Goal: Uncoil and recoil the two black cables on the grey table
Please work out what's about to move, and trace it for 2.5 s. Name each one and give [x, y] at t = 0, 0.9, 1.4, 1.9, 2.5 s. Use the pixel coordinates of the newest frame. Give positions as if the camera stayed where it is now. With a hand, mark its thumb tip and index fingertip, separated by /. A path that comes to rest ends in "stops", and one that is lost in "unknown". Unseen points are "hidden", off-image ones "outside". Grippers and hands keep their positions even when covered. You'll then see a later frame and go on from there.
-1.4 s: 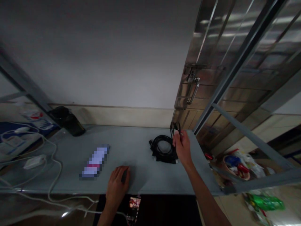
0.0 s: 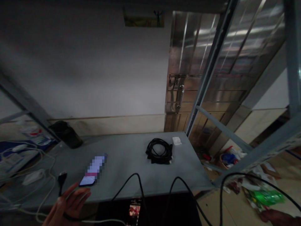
black cable: [172, 187] [129, 181] [129, 172] [130, 158] [129, 158]

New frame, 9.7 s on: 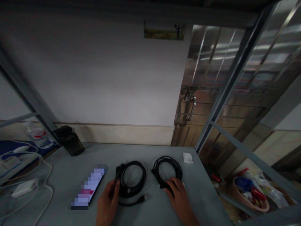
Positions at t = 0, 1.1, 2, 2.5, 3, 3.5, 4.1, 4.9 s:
black cable: [132, 180] [131, 179] [132, 177] [133, 179] [133, 176] [134, 176] [134, 177] [134, 172]
left hand: [121, 183]/[119, 181] [116, 186]/[117, 180] [130, 188]/[125, 179] [129, 189]/[125, 181] [132, 193]/[129, 182] [131, 188]/[127, 184] [132, 193]/[132, 187] [139, 186]/[137, 185]

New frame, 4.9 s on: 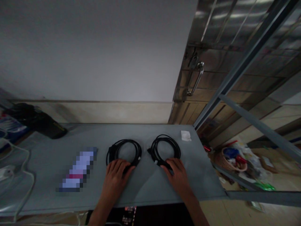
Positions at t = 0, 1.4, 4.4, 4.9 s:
black cable: [165, 149] [224, 117] [163, 184] [165, 187]
left hand: [132, 168]/[130, 166] [141, 184]/[138, 170] unknown
right hand: [163, 166]/[164, 164] outside/[267, 156] outside/[256, 215] unknown

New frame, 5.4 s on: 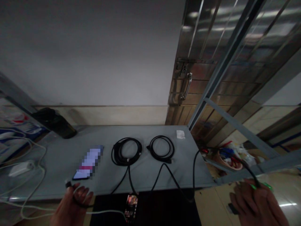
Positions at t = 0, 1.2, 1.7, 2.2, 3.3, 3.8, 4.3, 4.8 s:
black cable: [162, 168] [148, 167] [147, 171] [149, 174] [130, 155] [128, 151] stops
left hand: [74, 185]/[78, 188] [140, 165]/[145, 163] [142, 175]/[141, 171] [139, 176]/[139, 170] [122, 147]/[121, 153] [118, 148]/[113, 143] [117, 149]/[117, 143] [115, 148]/[116, 144]
right hand: [257, 189]/[250, 193] [145, 196]/[143, 192] [163, 189]/[155, 188] [172, 185]/[160, 177] [140, 170]/[133, 162] [134, 162]/[130, 156] [136, 161]/[132, 151] [153, 160]/[154, 152]

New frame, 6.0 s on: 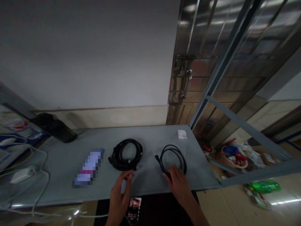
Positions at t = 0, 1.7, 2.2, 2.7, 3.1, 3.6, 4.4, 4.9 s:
black cable: [172, 161] [173, 179] [170, 182] [134, 188] [136, 176] [125, 153] [131, 160] [148, 166]
left hand: [131, 177]/[132, 173] [68, 199]/[79, 191] [106, 194]/[114, 187] unknown

